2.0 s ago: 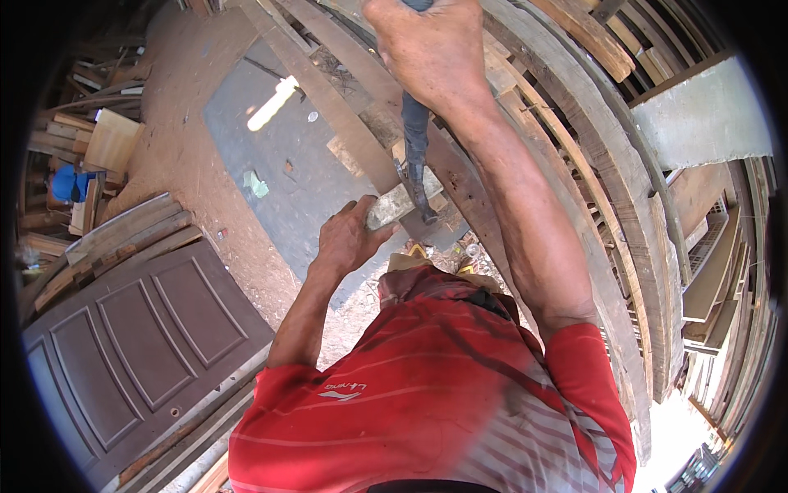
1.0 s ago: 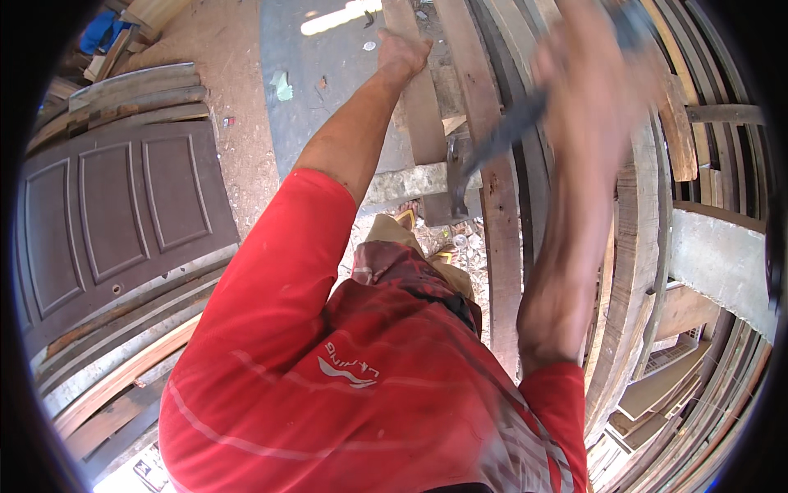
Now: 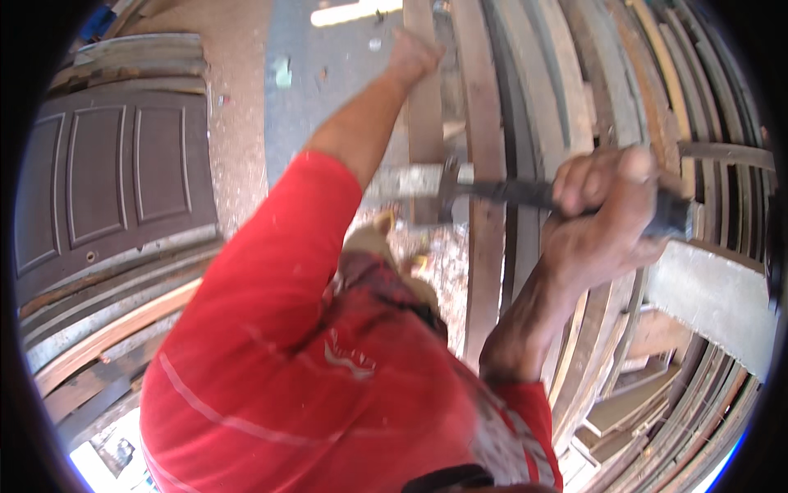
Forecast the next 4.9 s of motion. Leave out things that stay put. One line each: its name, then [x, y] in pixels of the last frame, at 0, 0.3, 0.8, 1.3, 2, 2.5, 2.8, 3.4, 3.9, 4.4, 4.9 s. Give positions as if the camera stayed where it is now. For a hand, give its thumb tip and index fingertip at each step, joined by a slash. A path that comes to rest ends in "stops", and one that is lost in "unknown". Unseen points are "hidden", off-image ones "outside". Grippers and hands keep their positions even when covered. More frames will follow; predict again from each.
claw hammer with long dark handle: [523, 194] [535, 193] [545, 188] [516, 121] [494, 90] [507, 106] [496, 93] [501, 107] [505, 116] [496, 107] [534, 158]
short whitish wooden block: [412, 181] [412, 181] [412, 181] [432, 183] [428, 175] [424, 175] [431, 168] [441, 175] [434, 177] stops
long brown wooden plank: [419, 31] [433, 17] [427, 22] stops
left hand: [437, 76]/[396, 45] [457, 49]/[410, 35] [454, 71]/[413, 47] [418, 197]/[423, 158] [425, 180]/[417, 156] [426, 188]/[423, 162] [435, 168]/[422, 159] [429, 187]/[410, 165] [427, 203]/[408, 173] [426, 200]/[410, 171] [427, 203]/[415, 174]
right hand: [636, 157]/[613, 199] [658, 159]/[643, 176] [652, 144]/[646, 160] outside/[562, 20] outside outside outside outside outside outside/[529, 8] [626, 57]/[611, 91]

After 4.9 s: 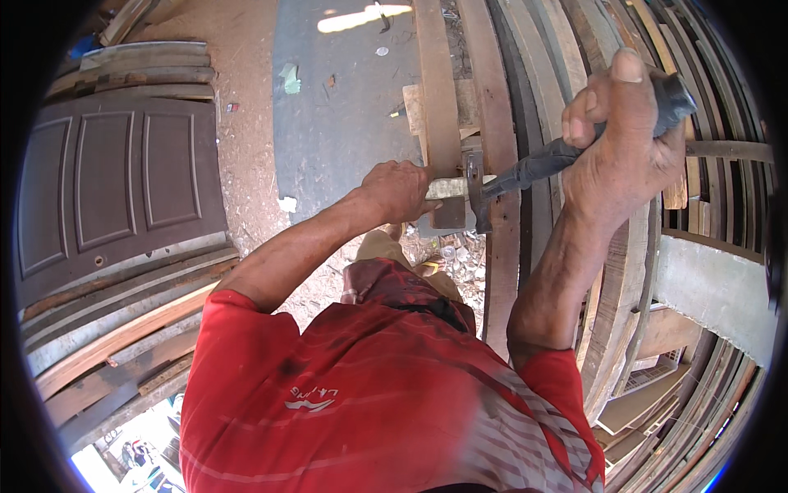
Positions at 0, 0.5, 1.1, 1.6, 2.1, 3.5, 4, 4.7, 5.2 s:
claw hammer with long dark handle: [542, 163] [533, 137] [551, 226] [551, 197] [523, 277] [488, 258] [479, 213] [474, 182] [452, 175]
short whitish wooden block: [446, 189] [448, 192] [447, 199] [454, 195] [453, 199] [455, 137] [477, 203] outside [526, 43]
left hand: [437, 214]/[423, 186] [435, 213]/[442, 157] [435, 218]/[453, 174] [435, 214]/[452, 173] [429, 215]/[454, 172] [453, 162]/[467, 137] [439, 219]/[483, 196] outside [529, 47]/[524, 30]
right hand: [619, 62]/[607, 94] [577, 16]/[584, 40] [629, 222]/[628, 228] [647, 205]/[651, 199] [565, 425]/[579, 379] [541, 302]/[546, 303] [528, 271]/[535, 281] [502, 195]/[510, 244] [465, 164]/[478, 202]

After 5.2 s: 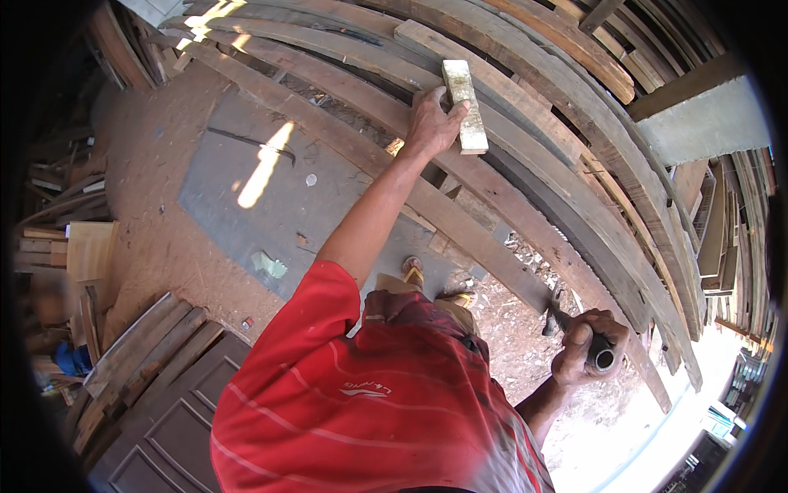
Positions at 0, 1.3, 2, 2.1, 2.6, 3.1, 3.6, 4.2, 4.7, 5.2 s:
claw hammer with long dark handle: [570, 328] [636, 390] [640, 366] [633, 377] [624, 392] [638, 363] [564, 288] [528, 244] [445, 140] [232, 11]
short whitish wooden block: [464, 107] [464, 106] [464, 106] [464, 106] [464, 106] [464, 106] [464, 106] [455, 102] [280, 92] [278, 87]
long brown wooden plank: [369, 155] [372, 157] [384, 157] [364, 150] [342, 148] [376, 167] [341, 139] stops
left hand: [466, 106]/[440, 87] [415, 165]/[376, 172] [373, 170]/[351, 181] [325, 140]/[317, 161] [288, 113]/[311, 124] [395, 169]/[387, 182] [453, 142]/[418, 105] [449, 143]/[441, 107] [279, 119]/[266, 103] [276, 112]/[272, 100]
right hand: [580, 325]/[589, 324] [664, 380]/[658, 380] [704, 383]/[679, 383] [705, 387]/[674, 389] [683, 389]/[667, 390] [703, 370]/[689, 368] [637, 326]/[631, 310] [562, 200]/[562, 218] [509, 65]/[515, 101] outside

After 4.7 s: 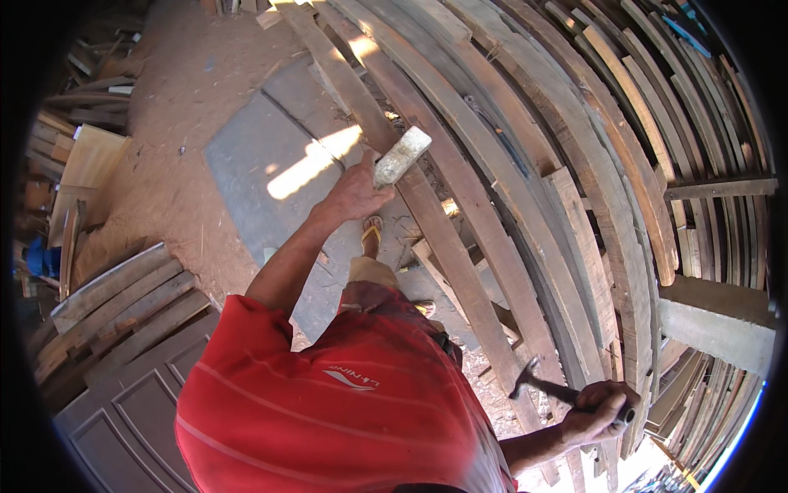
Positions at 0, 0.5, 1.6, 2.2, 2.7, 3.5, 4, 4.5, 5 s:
claw hammer with long dark handle: [561, 393] [427, 58] [399, 77] [366, 39] [407, 46] [381, 49] [384, 46] [403, 52] [399, 66]
left hand: [388, 192]/[374, 155] [386, 180]/[380, 153] [374, 194]/[373, 171] [379, 192]/[370, 173] [381, 192]/[373, 171] [382, 188]/[374, 164] stops
right hand: [625, 395]/[610, 392] outside/[459, 7] [361, 6]/[379, 27] outside outside [392, 1]/[404, 14] outside/[394, 12] [454, 23]/[449, 37] [431, 38]/[434, 50]

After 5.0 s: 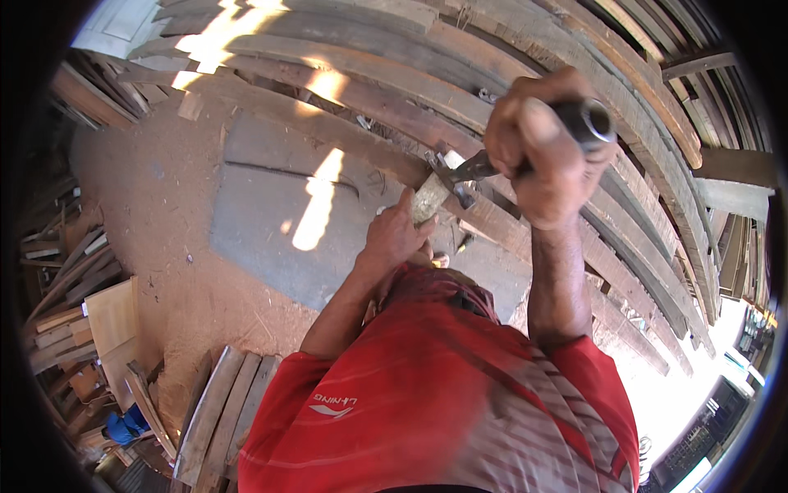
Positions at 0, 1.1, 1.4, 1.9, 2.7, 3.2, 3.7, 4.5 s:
claw hammer with long dark handle: [485, 163] [473, 159] [434, 142] [536, 234] [548, 259] [532, 272] [536, 270] [525, 280]
short whitish wooden block: [432, 192] [442, 186] [439, 187] [437, 189] [422, 43] stops
long brown wooden plank: [404, 166] [404, 166] [404, 166] [404, 166] [404, 166] [404, 166] [404, 166] [326, 128]
left hand: [434, 220]/[406, 190] [435, 219]/[414, 199] [433, 219]/[413, 197] [423, 222]/[411, 201] [461, 155]/[483, 136] [472, 174]/[480, 170] [435, 160]/[446, 145] [236, 110]/[255, 118]
right hand: [513, 109]/[509, 114] [570, 141]/[561, 162] [546, 108]/[532, 126] [649, 286]/[633, 277] [607, 316]/[596, 299] [543, 343]/[544, 317] [536, 321]/[537, 297] [570, 379]/[572, 348]

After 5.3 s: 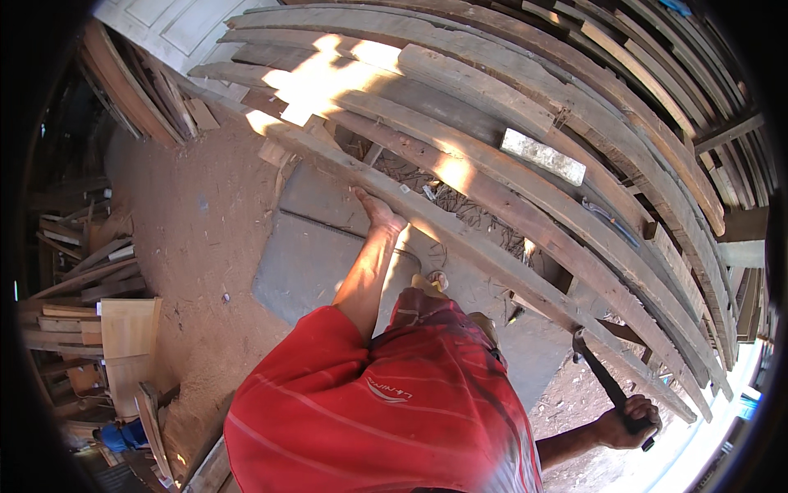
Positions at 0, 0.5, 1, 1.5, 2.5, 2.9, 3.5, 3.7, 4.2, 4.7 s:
claw hammer with long dark handle: [608, 383] [601, 378] [614, 363] [618, 369] [616, 362] [615, 344] [611, 351] [614, 357] [619, 359] [565, 316]
short whitish wooden block: [543, 157] [543, 157] [543, 157] [543, 157] [543, 157] [543, 157] [545, 158] [542, 162] [475, 220] [394, 199]
long brown wooden plank: [412, 207] [410, 206] [410, 203] [424, 212] [426, 218] [431, 220] [473, 242] stops
left hand: [353, 190]/[384, 174] [368, 195]/[410, 185] [369, 195]/[408, 185] [367, 196]/[405, 187] [387, 191]/[416, 197] [383, 197]/[407, 200] [526, 155]/[518, 123] [526, 161]/[524, 128] [470, 242]/[446, 227] [400, 229]/[384, 209]
right hand: [650, 425]/[648, 413] [661, 423]/[653, 404] [662, 405]/[657, 388] [665, 411]/[663, 390] [661, 415]/[664, 397] [667, 386]/[662, 362] [635, 413]/[637, 383] [624, 423]/[628, 393] [619, 422]/[631, 380] [617, 323]/[624, 293]

